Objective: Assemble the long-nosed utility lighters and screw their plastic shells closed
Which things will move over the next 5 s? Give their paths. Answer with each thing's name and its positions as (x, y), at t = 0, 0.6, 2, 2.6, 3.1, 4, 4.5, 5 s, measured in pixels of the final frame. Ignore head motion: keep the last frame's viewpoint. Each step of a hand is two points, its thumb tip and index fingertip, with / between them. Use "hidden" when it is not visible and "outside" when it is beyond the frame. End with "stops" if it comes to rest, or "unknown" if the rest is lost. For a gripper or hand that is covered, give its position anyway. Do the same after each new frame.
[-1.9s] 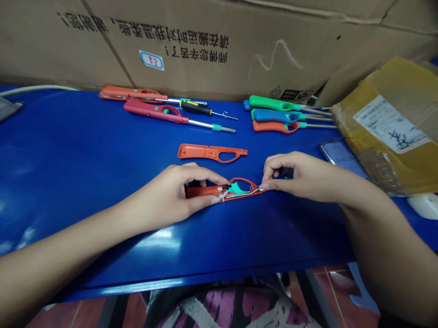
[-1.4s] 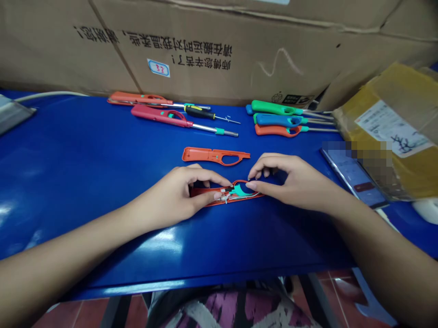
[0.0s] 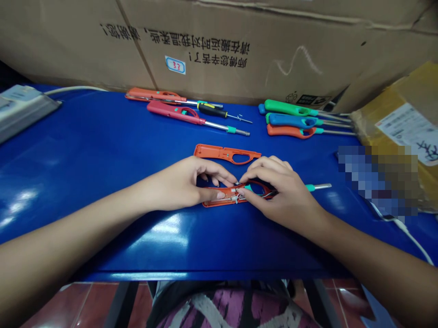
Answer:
orange long-nosed lighter body: (238, 194) (241, 194) (244, 182) (240, 183) stops
orange plastic shell half: (227, 154) (227, 154) (236, 165) (236, 179) (235, 179) (235, 179) (234, 180) (238, 167)
left hand: (226, 195)/(239, 188) (215, 156)/(215, 141) (218, 170)/(225, 159) (225, 193)/(227, 182) (225, 190)/(226, 180) (224, 190)/(223, 182) (223, 193)/(222, 183) (231, 180)/(230, 168)
right hand: (242, 189)/(243, 187) (257, 204)/(246, 181) (272, 173)/(269, 169) (273, 180)/(271, 178) (271, 181)/(270, 179) (269, 180)/(270, 179) (268, 181)/(268, 180) (274, 169)/(274, 166)

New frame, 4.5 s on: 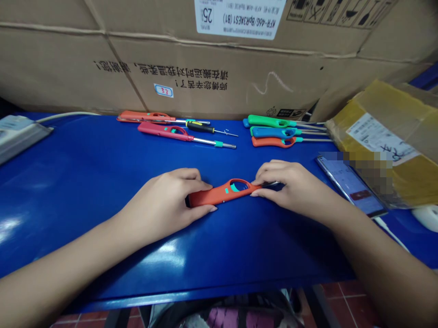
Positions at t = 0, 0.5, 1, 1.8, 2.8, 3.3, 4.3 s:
orange plastic shell half: (223, 192) (224, 181) (224, 182) (221, 175) (224, 193) (221, 195) (225, 186)
left hand: (212, 206)/(211, 197) (216, 194)/(216, 182) (215, 194)/(215, 180) (213, 182)/(208, 182) (209, 206)/(209, 196) (211, 209)/(208, 197) (217, 198)/(221, 192)
right hand: (254, 191)/(254, 191) (257, 180)/(257, 178) (258, 179)/(256, 177) (257, 174)/(253, 174) (256, 191)/(254, 191) (255, 192)/(253, 191) (250, 187)/(245, 184)

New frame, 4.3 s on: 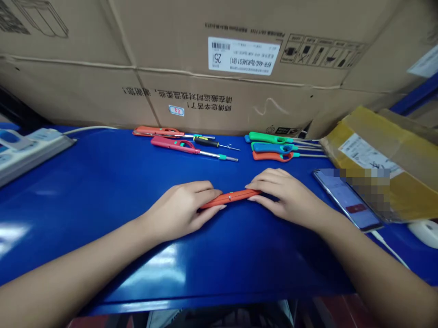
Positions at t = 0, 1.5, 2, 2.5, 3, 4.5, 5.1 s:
orange long-nosed lighter body: (230, 199) (231, 186) (233, 196) (231, 188) (232, 184) (231, 195) (231, 193)
left hand: (222, 206)/(225, 201) (218, 175)/(219, 176) (225, 205)/(231, 192) (221, 199)/(224, 191) (218, 192)/(221, 180) (217, 202)/(224, 191) (219, 139)/(221, 132)
right hand: (252, 197)/(247, 193) (247, 203)/(239, 182) (245, 204)/(241, 195) (252, 195)/(247, 190) (263, 186)/(260, 185) (245, 199)/(245, 195) (251, 194)/(248, 188)

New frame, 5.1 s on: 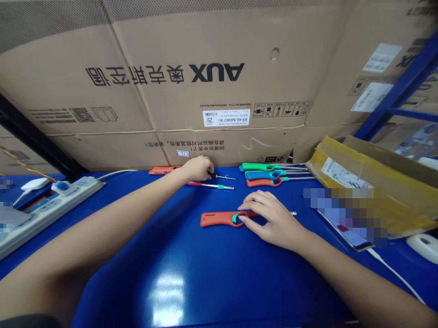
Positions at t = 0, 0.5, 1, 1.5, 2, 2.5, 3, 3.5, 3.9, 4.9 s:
orange long-nosed lighter body: (229, 219) (237, 223) (229, 218) (231, 219) (245, 230) stops
black and yellow screwdriver: (214, 175) (244, 211) (244, 194) (244, 191) (266, 191) (256, 198) (263, 194) (268, 191) (265, 196) (240, 182)
small silver screw: hidden hidden (221, 177) (224, 178) (225, 209) (222, 218) (226, 210) (227, 207) (229, 219) (208, 209)
small silver screw: hidden hidden hidden hidden hidden (248, 310) (248, 310) (233, 215) (226, 172) (224, 177)
left hand: (218, 172)/(219, 166) (235, 197)/(235, 203) (218, 223)/(223, 218) (214, 227)/(216, 213) (234, 239)/(233, 222) (228, 223)/(228, 222) (251, 314)/(250, 287) (256, 300)/(255, 304) (227, 172)/(224, 172) (220, 219)/(221, 210)
right hand: (243, 218)/(240, 213) (243, 220)/(235, 197) (245, 201)/(239, 188) (247, 197)/(243, 185) (282, 176)/(270, 186) (269, 181)/(261, 192) (275, 176)/(269, 189) (279, 174)/(272, 187) (272, 178)/(268, 191) (257, 160)/(251, 175)

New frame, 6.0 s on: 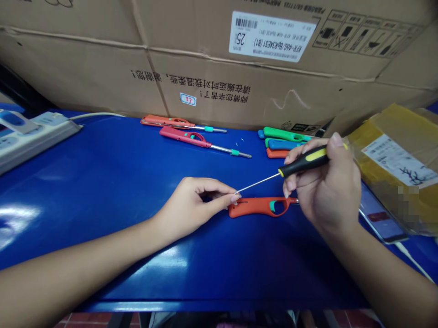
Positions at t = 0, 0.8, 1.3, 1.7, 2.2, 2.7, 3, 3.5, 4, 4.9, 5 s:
black and yellow screwdriver: (301, 163) (312, 177) (312, 178) (309, 170) (293, 171) (290, 177) (287, 178) (286, 179) (286, 183) (293, 176) (301, 172)
small silver screw: (235, 193) (236, 197) (239, 198) (236, 202) (234, 209) (233, 213) (233, 214) (233, 214) (234, 214) (235, 213) (237, 210)
left hand: (240, 198)/(243, 200) (236, 201)/(240, 206) (237, 201)/(241, 205) (237, 207)/(242, 201) (241, 219)/(246, 204) (242, 221)/(246, 204) (244, 223)/(246, 205) (242, 222)/(247, 206) (242, 221)/(247, 207) (244, 223)/(248, 201) (245, 222)/(248, 200)
right hand: (331, 130)/(308, 157) (337, 158)/(313, 169) (336, 163)/(312, 161) (316, 171)/(309, 149) (294, 172)/(289, 152) (289, 180)/(286, 158) (286, 183)/(284, 160) (284, 183)/(281, 162) (279, 192)/(281, 167) (294, 173)/(291, 160) (304, 163)/(300, 154)

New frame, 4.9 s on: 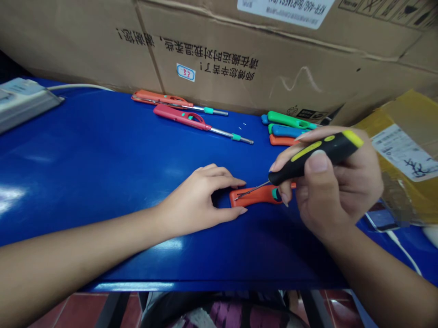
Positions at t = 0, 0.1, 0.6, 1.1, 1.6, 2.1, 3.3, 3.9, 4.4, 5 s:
orange long-nosed lighter body: (261, 195) (262, 194) (265, 194) (265, 195) (261, 195) (260, 196) (242, 202) (247, 201) (247, 202) (266, 197)
black and yellow screwdriver: (308, 159) (318, 155) (332, 148) (338, 162) (318, 165) (303, 169) (246, 175) (265, 151) (288, 179) (280, 164)
small silver screw: (237, 199) (239, 196) (245, 191) (247, 195) (239, 201) (238, 199) hidden hidden hidden hidden
left hand: (244, 209)/(249, 188) (245, 208)/(249, 186) (244, 195)/(248, 197) (244, 199)/(247, 199) (243, 210)/(249, 190) (243, 210)/(247, 193) (243, 210)/(246, 199) (242, 209)/(251, 199) (244, 209)/(244, 201) (244, 210)/(247, 197)
right hand: (310, 155)/(308, 139) (323, 144)/(319, 132) (344, 135)/(335, 127) (339, 169)/(333, 139) (310, 173)/(312, 143) (296, 177)/(295, 148) (232, 190)/(220, 173) (249, 160)/(241, 148) (263, 194)/(262, 191) (272, 162)/(246, 157)

